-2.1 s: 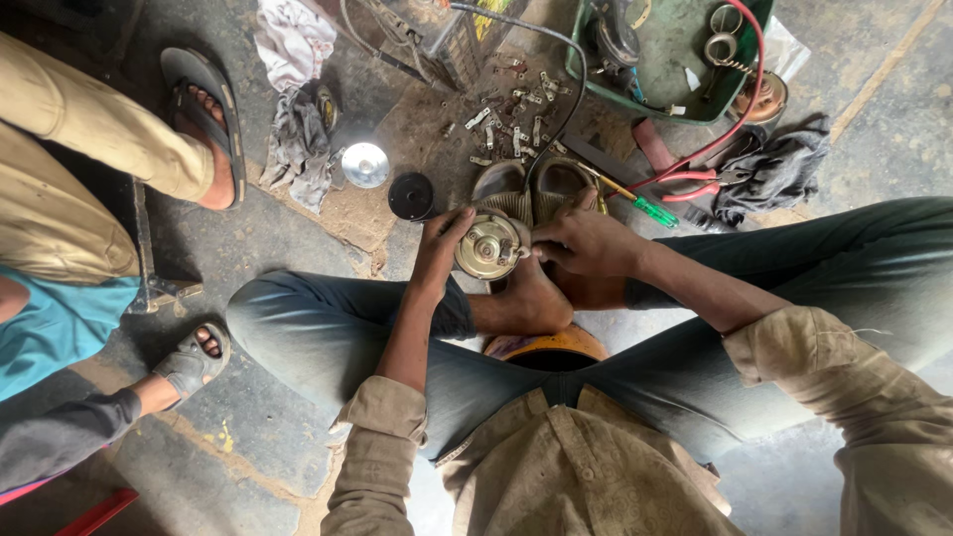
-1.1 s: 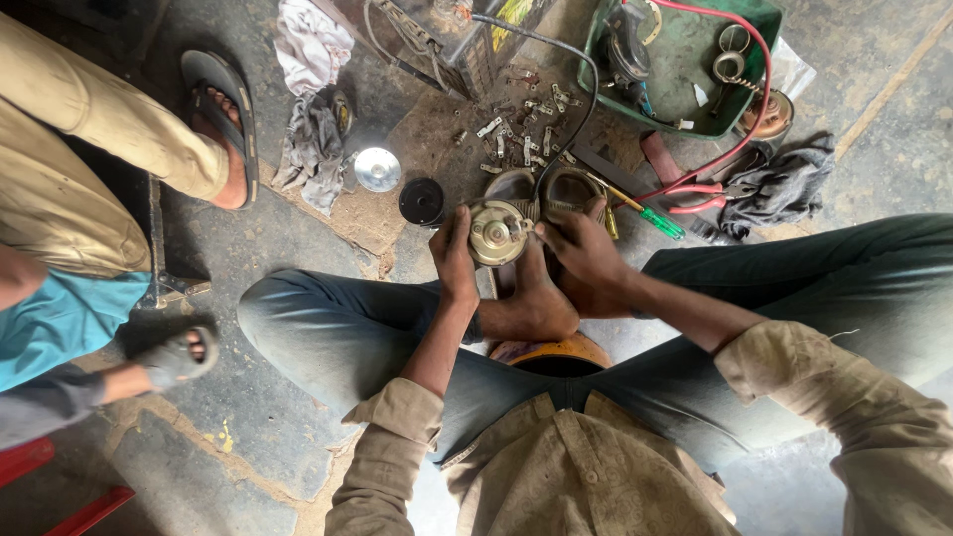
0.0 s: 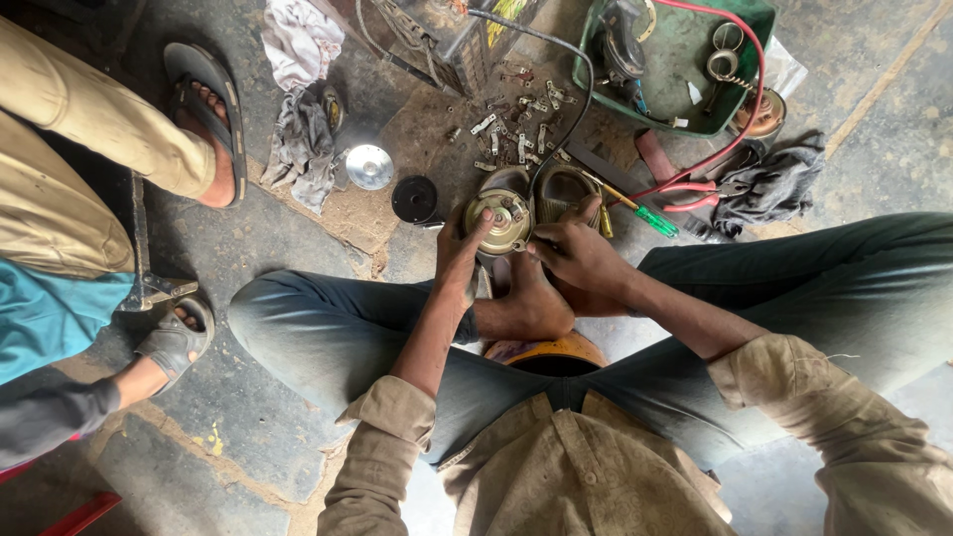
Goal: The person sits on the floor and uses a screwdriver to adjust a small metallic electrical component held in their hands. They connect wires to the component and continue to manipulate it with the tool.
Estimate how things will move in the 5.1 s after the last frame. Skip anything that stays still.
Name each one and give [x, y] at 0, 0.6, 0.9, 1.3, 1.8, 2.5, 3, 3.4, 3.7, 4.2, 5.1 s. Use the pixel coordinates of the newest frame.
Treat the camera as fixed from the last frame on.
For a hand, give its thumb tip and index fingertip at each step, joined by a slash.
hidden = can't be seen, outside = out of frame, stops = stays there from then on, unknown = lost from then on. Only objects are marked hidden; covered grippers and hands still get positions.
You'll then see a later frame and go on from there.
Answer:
round metal horn: [499, 220] [487, 212] [482, 206] [487, 208] [490, 207] [485, 221] [484, 220] [487, 219] [473, 212] [497, 228] [513, 248]
small steel wrench: [527, 249] [523, 234] [521, 226] [521, 226] [524, 220] [528, 226] [528, 220] [530, 217] hidden hidden [632, 234]
left hand: [491, 216]/[478, 201] [479, 208]/[468, 193] [475, 208]/[454, 193] [477, 207]/[471, 191] [481, 213]/[466, 183] [481, 231]/[488, 206] [482, 230]/[489, 209] [506, 228]/[491, 194] [467, 207]/[474, 185] [485, 214]/[502, 202] [508, 222]/[519, 199]
right hand: [533, 251]/[539, 248] [528, 233]/[532, 224] [529, 231]/[532, 231] [525, 231]/[530, 229] [532, 223]/[537, 222] [534, 232]/[534, 216] [536, 226]/[538, 218] [537, 220]/[530, 216] [572, 194]/[579, 185] [555, 116]/[576, 113] [581, 149]/[574, 150]

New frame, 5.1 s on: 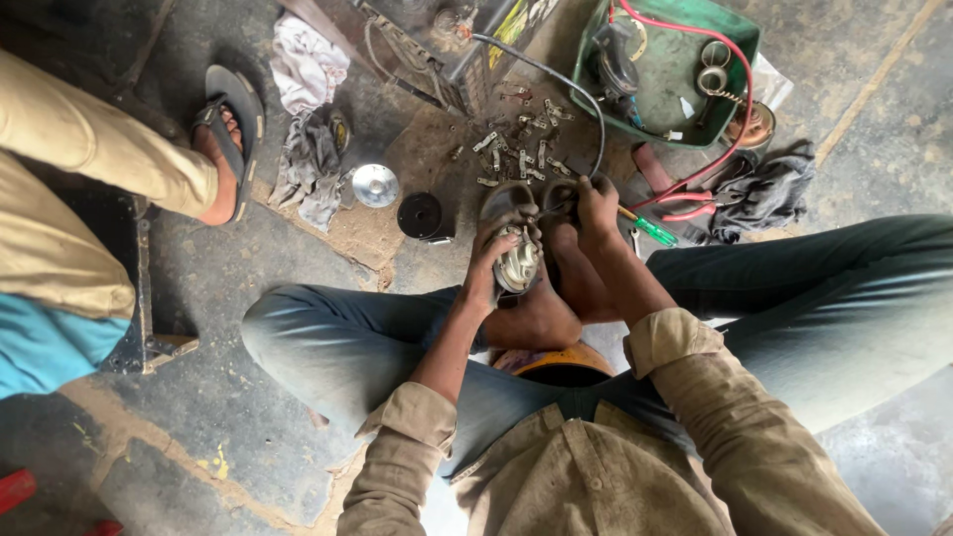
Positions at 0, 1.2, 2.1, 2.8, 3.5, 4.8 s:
red cable: [749, 95] [749, 87] [739, 114] [734, 114] [734, 116] [737, 90]
left hand: [511, 235]/[521, 213] [514, 236]/[529, 219] [504, 227]/[518, 221] [505, 228]/[524, 223] [507, 230]/[524, 222] [465, 229]/[497, 222]
right hand: [579, 163]/[572, 164] [637, 182]/[643, 181] [541, 222]/[556, 211] [534, 230]/[546, 215] [532, 227]/[545, 216] [618, 222]/[645, 210]

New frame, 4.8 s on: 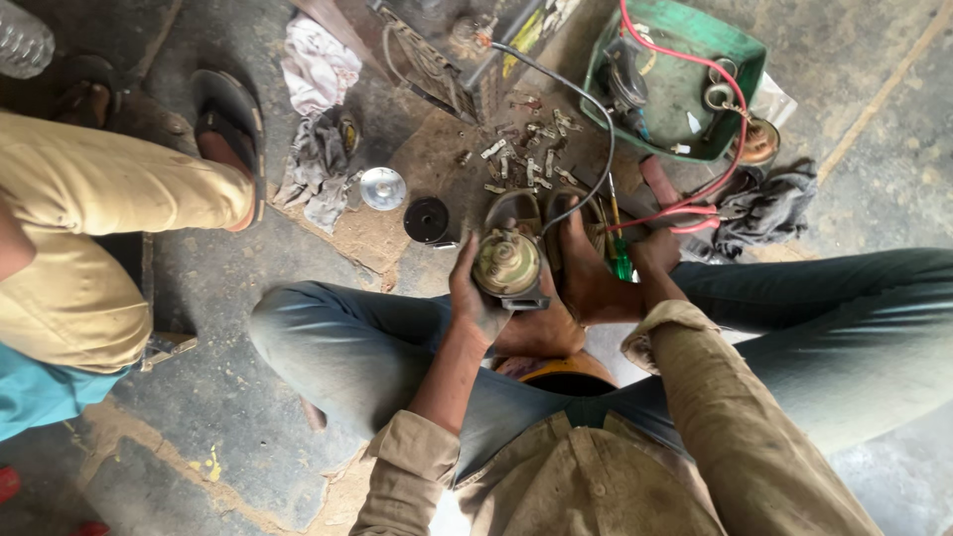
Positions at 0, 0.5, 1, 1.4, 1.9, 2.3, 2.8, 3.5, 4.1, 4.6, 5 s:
round metal horn: [508, 264] [510, 262] [511, 263] [514, 263] [515, 267] [517, 270] [526, 275] stops
left hand: [472, 235]/[503, 228] [489, 237]/[511, 225] [496, 243]/[512, 224] [500, 246]/[517, 224] [499, 250]/[514, 228] [501, 252]/[509, 229] [517, 257]/[527, 239] [519, 255]/[535, 243] stops
right hand: [620, 233]/[647, 222] [623, 197]/[620, 205] [556, 264]/[557, 269] [558, 274]/[559, 282] [551, 278]/[556, 296] [552, 283]/[561, 298] [573, 302]/[573, 282] [574, 300]/[574, 290] [567, 294]/[571, 298] [578, 302]/[577, 287] [572, 296]/[568, 282]

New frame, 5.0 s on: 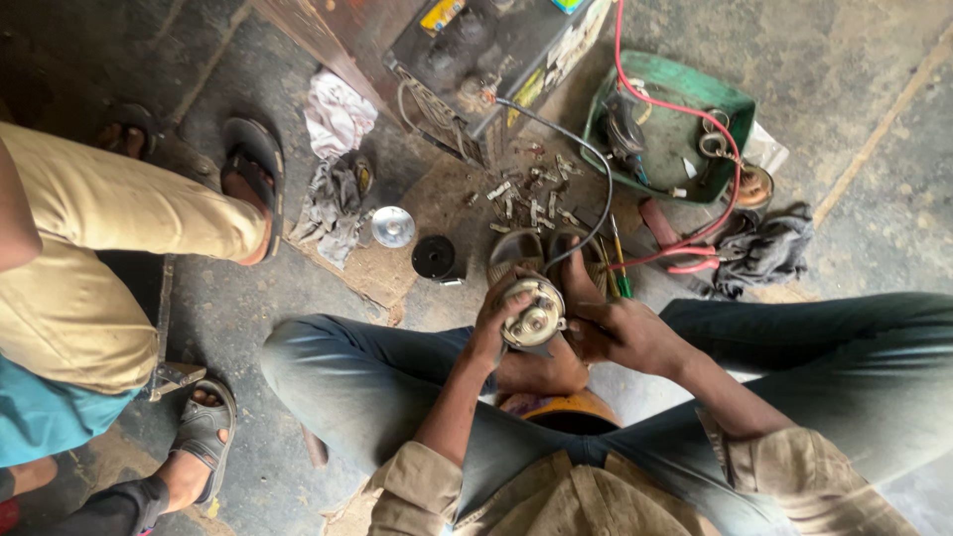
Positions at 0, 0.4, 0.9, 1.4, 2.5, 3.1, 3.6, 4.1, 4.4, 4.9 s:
round metal horn: [532, 311] [524, 304] [537, 317] [541, 318] [552, 350] [549, 341] [546, 338] [544, 331] [552, 324] [545, 284]
small steel wrench: [572, 325] [562, 316] [569, 296] [573, 294] [575, 330] [579, 324] [574, 322] [575, 307] [576, 281] [568, 283]
left hand: [525, 299]/[538, 282] [514, 290]/[522, 272] [532, 299]/[544, 282] [540, 306]/[545, 291] [567, 340]/[572, 327] [559, 326]/[567, 315] [547, 320]/[549, 295] [541, 320]/[557, 304] [550, 309]/[529, 275] [530, 318]/[522, 268]
right hand: [574, 334]/[570, 320] [562, 317]/[559, 333] [579, 304]/[581, 295] [574, 305]/[570, 296] [588, 358]/[597, 327] [596, 333]/[579, 309] [591, 345]/[579, 309] [590, 318]/[585, 303] [571, 329]/[567, 265] [574, 281]/[576, 258]

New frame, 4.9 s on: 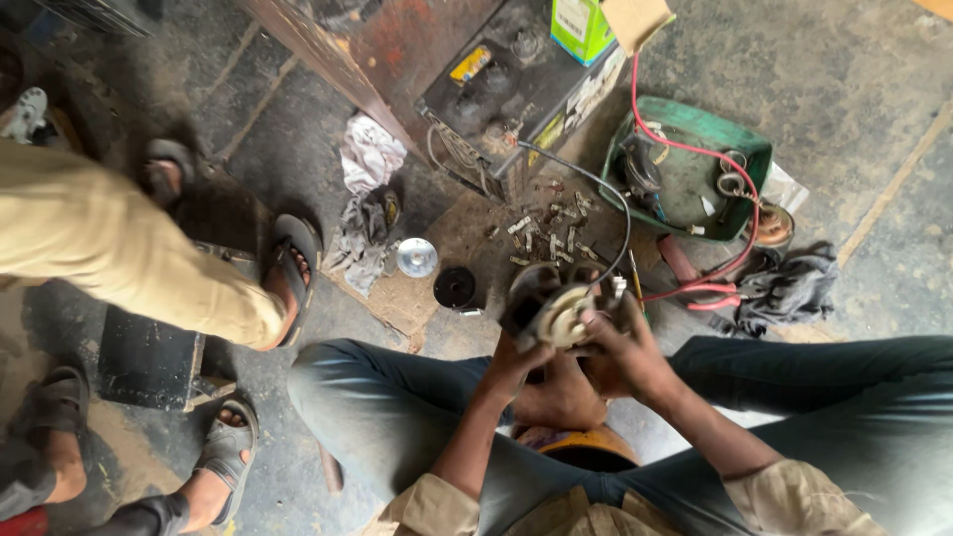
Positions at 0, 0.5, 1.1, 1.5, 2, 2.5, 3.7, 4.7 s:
round metal horn: [563, 316] [539, 326] [541, 330] [542, 333] [540, 333] [543, 340] [541, 334] [540, 330]
small steel wrench: [586, 315] [578, 317] [576, 324] [577, 326] [575, 327] [579, 335] [578, 331] [574, 329]
left hand: [548, 350]/[541, 300] [513, 312]/[530, 302] [518, 314]/[534, 310] [520, 314]/[540, 311] [518, 314]/[534, 308] [533, 320]/[542, 313] [523, 311]/[535, 308] [519, 309]/[530, 306]
right hand: [592, 314]/[595, 291] [588, 327]/[594, 327] [577, 340]/[581, 341] [579, 337]/[578, 342] [579, 339]/[576, 324] [620, 359]/[574, 316] [602, 349]/[584, 318] [581, 335]/[578, 322]

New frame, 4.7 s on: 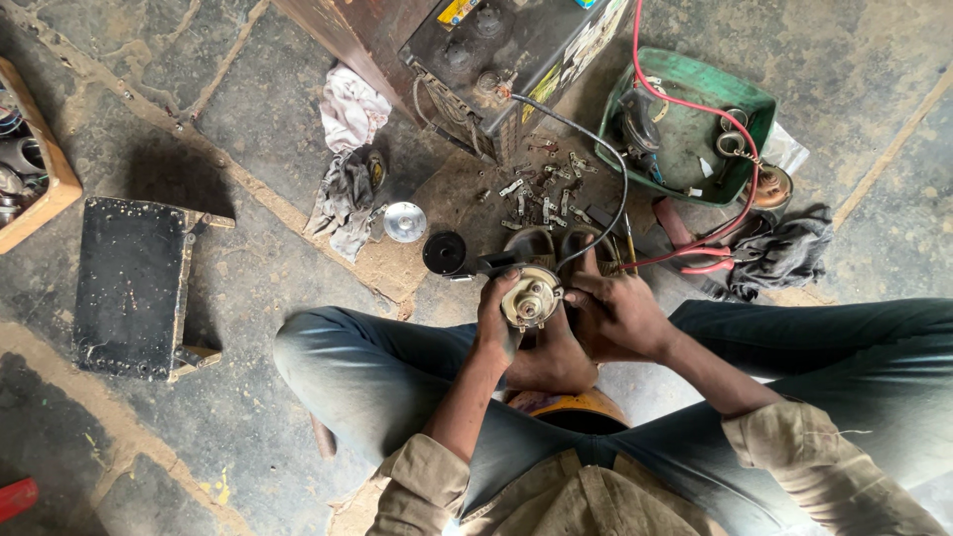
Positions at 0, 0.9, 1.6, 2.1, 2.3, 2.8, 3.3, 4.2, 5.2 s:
round metal horn: [532, 296] [540, 308] [532, 299] [531, 304] [528, 306] [526, 310] [528, 323] [526, 311] [528, 311]
small steel wrench: [566, 295] [576, 310] [573, 277] [569, 285] [566, 290] [567, 297] [569, 317] [565, 299] [572, 300]
left hand: [511, 275]/[522, 272] [531, 285]/[537, 283] [498, 270]/[543, 278] [511, 277]/[539, 286] [508, 273]/[543, 290] [508, 271]/[549, 294] [521, 279]/[550, 307] [504, 274]/[543, 293] [507, 272]/[543, 292]
right hand: [574, 301]/[570, 288] [614, 328]/[581, 296] [593, 293]/[580, 269] [580, 297]/[571, 273] [597, 314]/[571, 278] [600, 324]/[571, 289] [616, 340]/[578, 303] [578, 314]/[571, 294] [592, 327]/[577, 289]

